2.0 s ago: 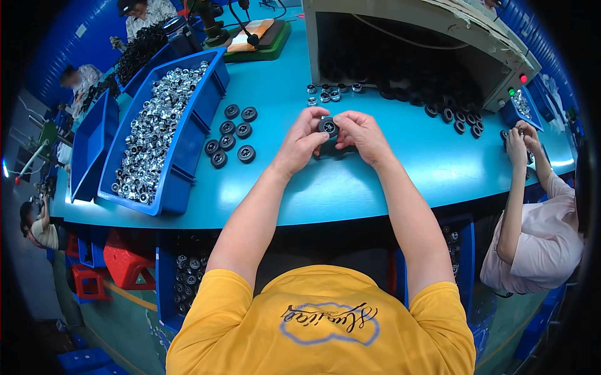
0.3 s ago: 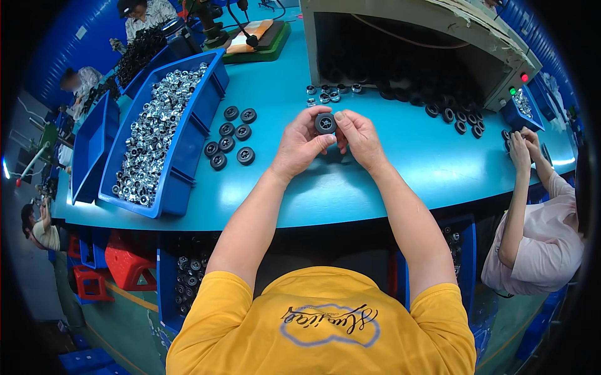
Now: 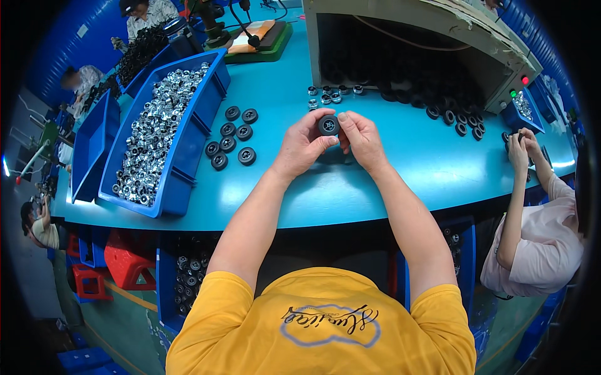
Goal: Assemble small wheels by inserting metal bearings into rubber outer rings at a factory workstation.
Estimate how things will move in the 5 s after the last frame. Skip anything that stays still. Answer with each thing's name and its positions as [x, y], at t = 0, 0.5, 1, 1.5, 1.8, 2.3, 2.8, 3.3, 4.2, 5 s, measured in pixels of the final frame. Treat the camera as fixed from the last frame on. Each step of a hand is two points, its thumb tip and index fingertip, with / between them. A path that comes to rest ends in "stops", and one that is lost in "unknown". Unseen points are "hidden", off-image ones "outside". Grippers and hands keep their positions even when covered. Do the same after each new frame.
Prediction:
black wheel with metal hub: [329, 126] [275, 151] [230, 176] stops
black rubber ring: hidden hidden hidden hidden hidden [373, 101] [324, 124] [323, 131] stops
left hand: [337, 140]/[333, 114] [258, 176]/[247, 154] [254, 190]/[247, 179] [302, 167]/[303, 160] [318, 136]/[319, 127] [326, 140]/[329, 132] [318, 130]/[324, 129] [316, 133]/[323, 136] [332, 144]/[323, 141] [333, 148]/[323, 140]
right hand: [341, 115]/[336, 132] [341, 112]/[346, 126] [325, 132]/[329, 123] [321, 130]/[323, 121] [349, 120]/[352, 108] [372, 113]/[376, 109] [324, 140]/[327, 132] [324, 143]/[327, 141] [333, 130]/[327, 140] [336, 128]/[327, 140]

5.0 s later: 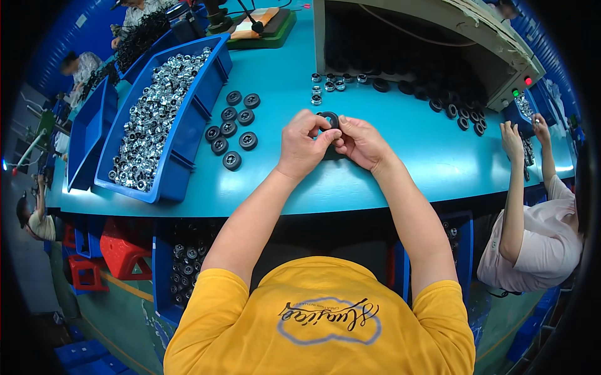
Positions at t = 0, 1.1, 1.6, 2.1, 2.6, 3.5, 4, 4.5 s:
left hand: [338, 135]/[328, 126] [323, 118]/[325, 110] [303, 106]/[328, 118] [307, 109]/[324, 120] [329, 124]/[326, 130] [338, 137]/[334, 128] [336, 130]/[329, 110] [326, 125]/[324, 104]
right hand: [341, 115]/[331, 127] [345, 109]/[337, 122] [335, 116]/[333, 117] [335, 118]/[333, 118] [333, 123]/[333, 122] [335, 119]/[325, 123] [346, 108]/[334, 123] [331, 128]/[330, 119]

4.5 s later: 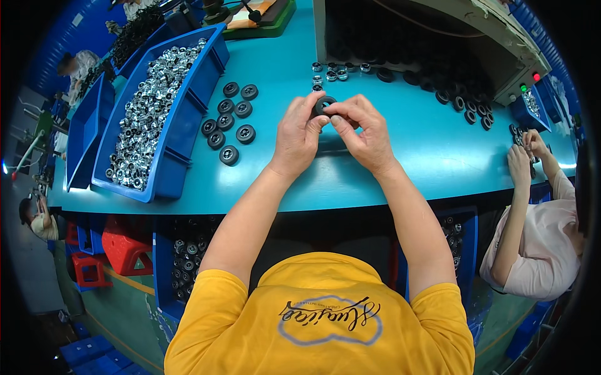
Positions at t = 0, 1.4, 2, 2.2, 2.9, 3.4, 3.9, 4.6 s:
shiny metal bearing: hidden [363, 109] [348, 104] [348, 101] [353, 98] [349, 103] [336, 103] [328, 114]
left hand: [328, 116]/[325, 95] [311, 107]/[326, 110] [306, 100]/[320, 110] [306, 101]/[320, 108] [325, 113]/[315, 100] [329, 119]/[314, 95] [317, 105]/[331, 99] [322, 111]/[331, 101]
right hand: [333, 120]/[332, 111] [339, 107]/[342, 100] [340, 114]/[343, 96] [345, 110]/[349, 94] [352, 104]/[353, 91] [351, 106]/[347, 95] [338, 112]/[342, 99] [335, 124]/[336, 119]

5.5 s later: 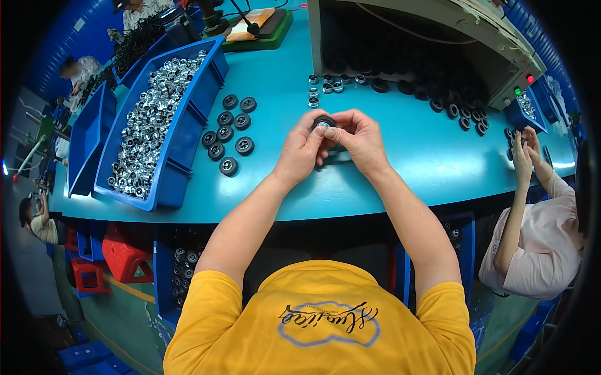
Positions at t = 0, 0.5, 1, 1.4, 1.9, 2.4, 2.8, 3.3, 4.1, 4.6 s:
black rubber ring: [324, 125] [324, 118] [329, 121] [335, 120] [336, 125] [332, 125] [331, 124] [332, 126] [324, 127] [325, 124]
left hand: [324, 127]/[330, 118] [325, 121]/[329, 110] [327, 124]/[330, 110] [333, 128]/[335, 111] [332, 138]/[337, 111] [335, 137]/[339, 113] [334, 135]/[336, 110] [330, 136]/[336, 111] [319, 122]/[329, 116] [325, 127]/[328, 108]
right hand: [326, 130]/[328, 121] [330, 121]/[326, 114] [330, 123]/[328, 118] [332, 119]/[331, 116] [331, 120]/[338, 120] [335, 120]/[335, 119] [339, 117]/[335, 117] [334, 123]/[333, 120] [327, 127]/[328, 123] [329, 126]/[327, 119]

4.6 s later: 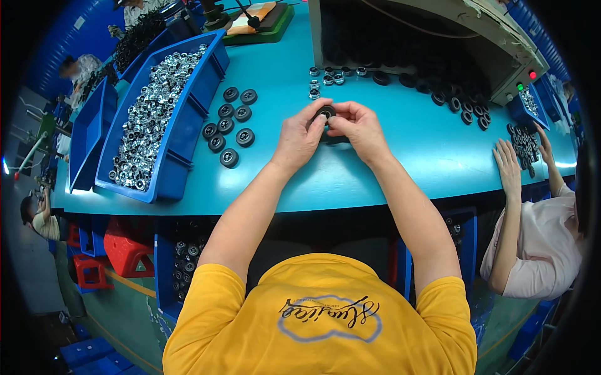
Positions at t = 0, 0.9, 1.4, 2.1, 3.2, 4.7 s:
black rubber ring: [326, 114] [326, 116] [328, 119] [326, 119] [256, 116] [256, 116]
shiny metal bearing: [325, 115] [329, 115] [328, 119] [327, 119] [256, 115] [256, 115]
black rubber ring: [380, 78] [380, 78] [380, 78] [380, 78] [384, 81] [322, 111]
left hand: [326, 118]/[329, 99] [335, 132]/[333, 106] [338, 134]/[329, 108] [331, 133]/[327, 110] [323, 127]/[327, 125] [324, 119]/[320, 119]
right hand: [330, 117]/[328, 111] [336, 111]/[327, 108] [340, 106]/[325, 115] [335, 108]/[324, 114] [381, 86]/[385, 79] [331, 113]/[327, 118]

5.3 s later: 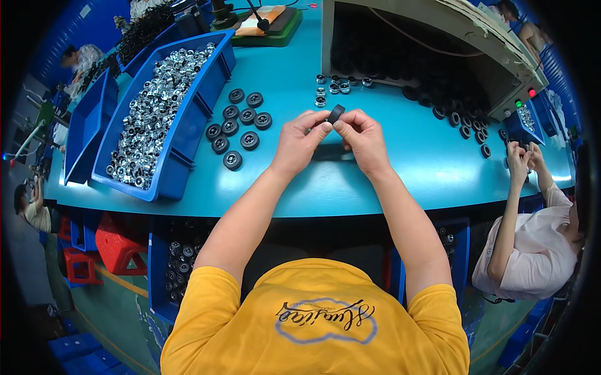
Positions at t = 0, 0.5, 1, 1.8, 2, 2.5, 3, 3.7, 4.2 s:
black rubber ring: [335, 114] [332, 126] [328, 121] [330, 124] [330, 123] [326, 124] [326, 121] [324, 115] [323, 122]
shiny metal bearing: [367, 82] [367, 82] [367, 82] [367, 82] [367, 82] [367, 82] [367, 82] [373, 89] [330, 128]
left hand: [331, 127]/[329, 124] [335, 136]/[332, 134] [321, 125]/[326, 127] [337, 137]/[326, 134] [338, 137]/[326, 134] [314, 116]/[323, 127] stops
right hand: [333, 124]/[333, 126] [340, 123]/[336, 128] [326, 134]/[332, 133] [340, 118]/[336, 130] [340, 117]/[336, 130] [323, 138]/[329, 136] [333, 126]/[328, 127] [367, 96]/[371, 89] [332, 135]/[337, 121]

